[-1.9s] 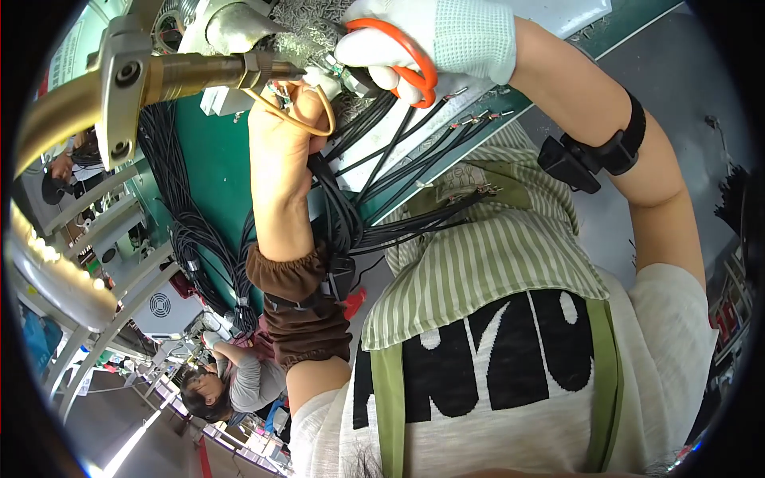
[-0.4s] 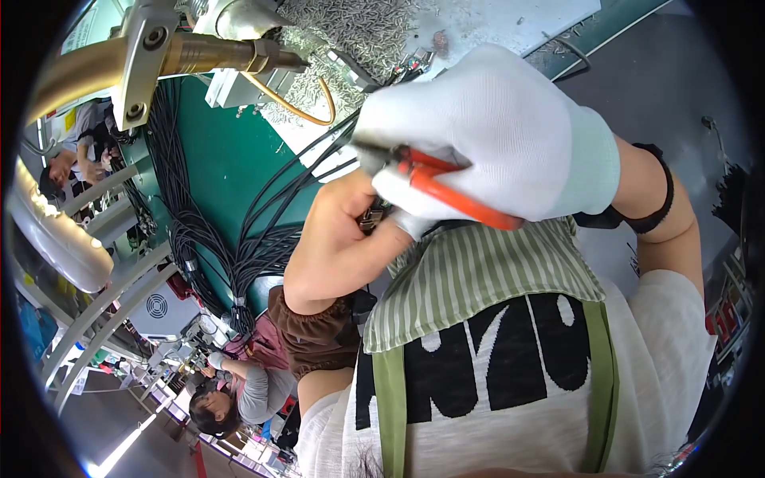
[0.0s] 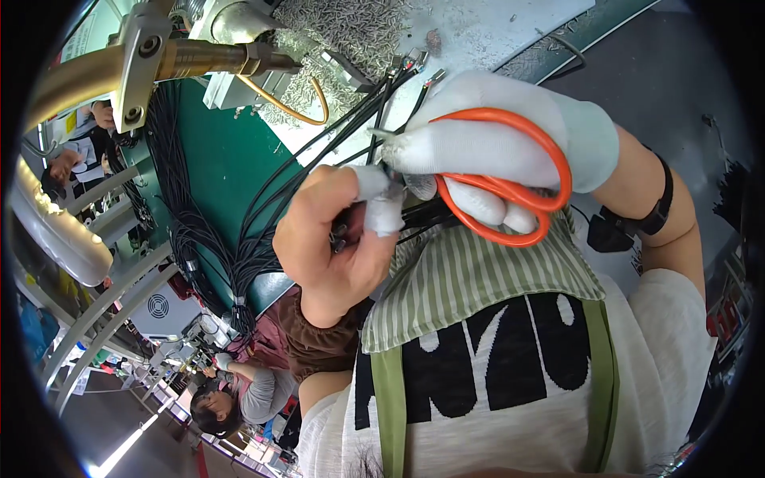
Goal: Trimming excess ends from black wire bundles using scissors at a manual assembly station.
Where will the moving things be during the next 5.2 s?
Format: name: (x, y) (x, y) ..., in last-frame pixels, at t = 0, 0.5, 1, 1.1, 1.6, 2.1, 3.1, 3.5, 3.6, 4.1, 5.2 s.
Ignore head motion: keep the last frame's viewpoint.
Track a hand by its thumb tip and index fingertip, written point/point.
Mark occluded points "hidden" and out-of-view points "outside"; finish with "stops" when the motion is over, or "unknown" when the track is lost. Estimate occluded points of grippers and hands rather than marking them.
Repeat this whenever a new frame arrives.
orange-handled scissors: (464, 167) (436, 172) (441, 187) (435, 180) (436, 87) (376, 39) (432, 61) (437, 183) (448, 146) (442, 219) (444, 188)
bundle of black cables with connectors: (347, 229) (335, 184) (335, 177) (338, 175) (347, 223) (331, 203) (326, 207) (372, 220) (366, 207) (352, 222) (354, 200)
left hand: (381, 191)/(362, 173) (373, 170)/(355, 146) (371, 154)/(350, 133) (374, 153)/(354, 135) (336, 140)/(328, 131) (329, 87)/(318, 88) (288, 136)/(279, 127) (421, 222)/(410, 166) (414, 213)/(395, 161) (389, 201)/(378, 179) (387, 170)/(363, 152)
right hand: (446, 205)/(445, 184) (436, 141)/(442, 123) (428, 177)/(435, 160) (426, 165)/(431, 150) (409, 104)/(418, 88) (332, 58)/(369, 72) (338, 84)/(377, 79) (417, 178)/(422, 154) (425, 163)/(434, 144) (423, 211)/(429, 190) (427, 183)/(431, 171)

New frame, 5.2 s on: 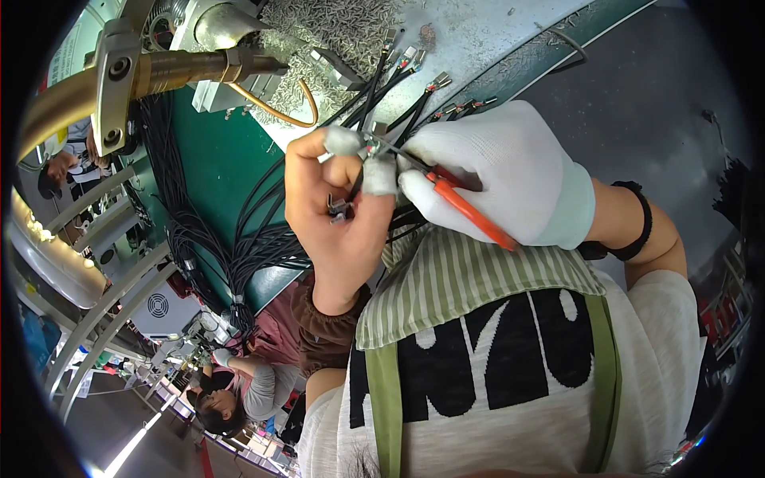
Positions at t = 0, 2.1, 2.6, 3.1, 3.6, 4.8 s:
orange-handled scissors: (442, 185) (466, 65) (442, 140) (452, 135) (434, 205) (434, 182)
bundle of black cables with connectors: (349, 198) (333, 225) (347, 216) (374, 246) (334, 236) (340, 198)
left hand: (383, 166)/(357, 149) (308, 164)/(305, 141) (388, 204)/(359, 158) (393, 206)/(386, 169) (387, 200)/(376, 181) (371, 158)/(349, 146)
right hand: (424, 180)/(428, 167) (369, 95)/(396, 90) (416, 195)/(426, 176) (425, 180)/(437, 185) (419, 221)/(419, 202) (424, 166)/(432, 159)

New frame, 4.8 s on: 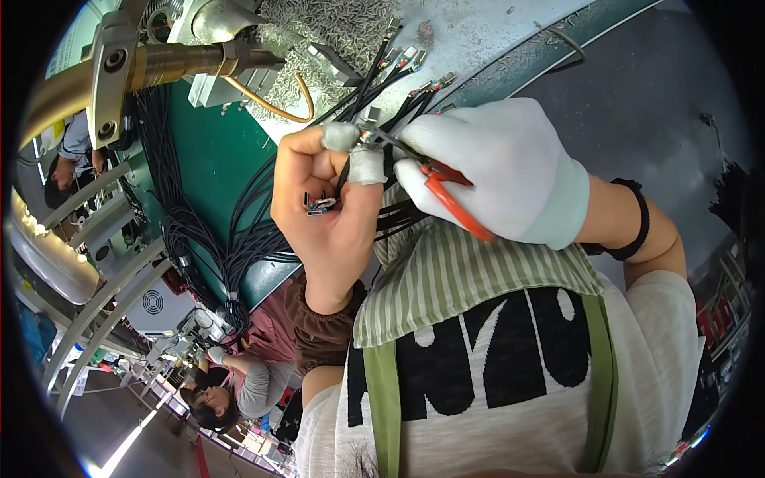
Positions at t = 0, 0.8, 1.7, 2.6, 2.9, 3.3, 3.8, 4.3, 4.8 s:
orange-handled scissors: (433, 177) (395, 32) (370, 25) (426, 170) (444, 146) (451, 117) (435, 180) (442, 189) (436, 177)
bundle of black cables with connectors: (337, 191) (323, 210) (328, 210) (356, 207) (349, 197) (360, 215) (335, 193) (336, 209) (347, 203)
left hand: (369, 152)/(347, 140) (302, 98)/(305, 97) (323, 87)/(306, 94) (397, 205)/(396, 175) (369, 194)/(348, 156) (392, 191)/(369, 163) (368, 176)/(350, 157) (369, 168)/(339, 149) (380, 167)/(344, 151)
right hand: (423, 161)/(431, 153) (387, 70)/(402, 55) (324, 56)/(368, 77) (405, 185)/(397, 148) (417, 164)/(416, 145) (417, 157)/(442, 169) (415, 170)/(430, 155) (424, 184)/(429, 170) (432, 162)/(445, 152)

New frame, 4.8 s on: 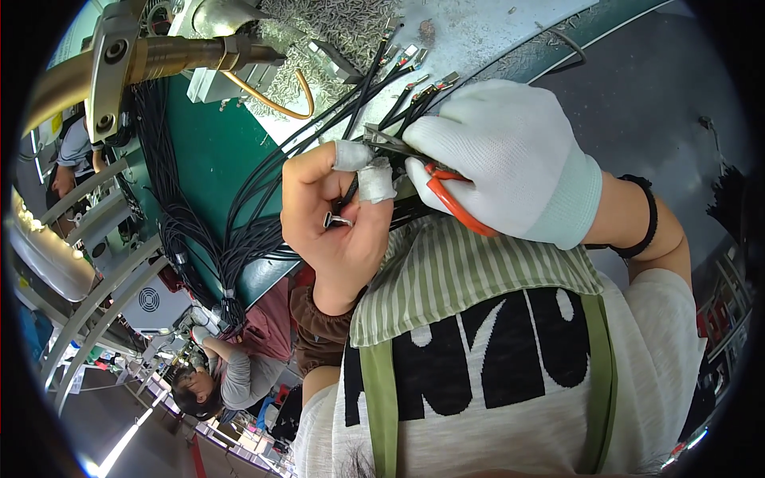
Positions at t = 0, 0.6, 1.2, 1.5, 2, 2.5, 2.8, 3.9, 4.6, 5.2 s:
orange-handled scissors: (434, 174) (428, 190) (421, 56) (366, 23) (363, 29) (359, 21) (482, 63) (367, 35) (456, 60) (451, 167)
bundle of black cables with connectors: (344, 201) (335, 187) (332, 207) (312, 207) (310, 203) (313, 203) (320, 219) (312, 202) (318, 219) (394, 212)
left hand: (377, 165)/(342, 149) (364, 156)/(344, 151) (313, 103)/(309, 110) (302, 74)/(294, 86) (312, 85)/(300, 89) (303, 83)/(298, 80) (251, 164)/(264, 145) (317, 87)/(303, 85) (325, 157)/(318, 138) (375, 202)/(373, 177)
right hand: (430, 159)/(443, 149) (420, 178)/(427, 168) (405, 83)/(423, 79) (326, 56)/(362, 50) (316, 54)/(362, 74) (319, 53)/(366, 67) (436, 68)/(453, 78) (320, 56)/(368, 68) (345, 99)/(372, 89) (412, 178)/(433, 198)

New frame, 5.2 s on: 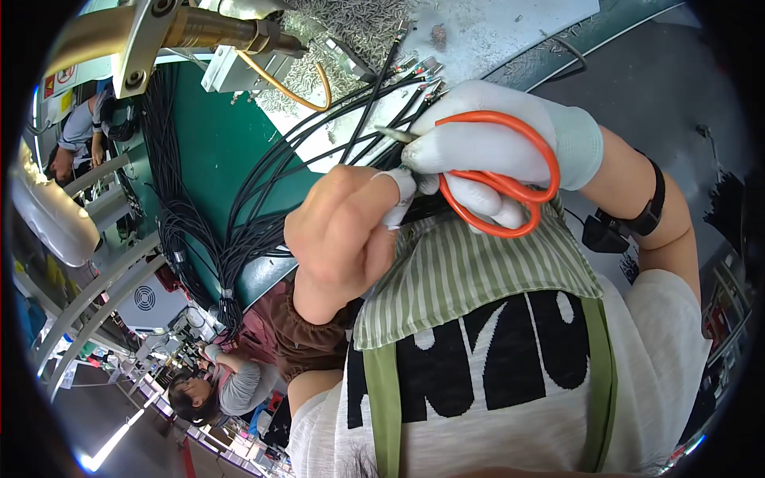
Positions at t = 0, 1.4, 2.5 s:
orange-handled scissors: (464, 165) (429, 194) (393, 27)
bundle of black cables with connectors: (406, 208) (345, 204) (327, 204)
left hand: (385, 200)/(387, 173) (371, 175)/(348, 158) (334, 78)/(326, 79)
right hand: (427, 173)/(445, 194) (414, 189)/(409, 180) (349, 48)/(379, 64)

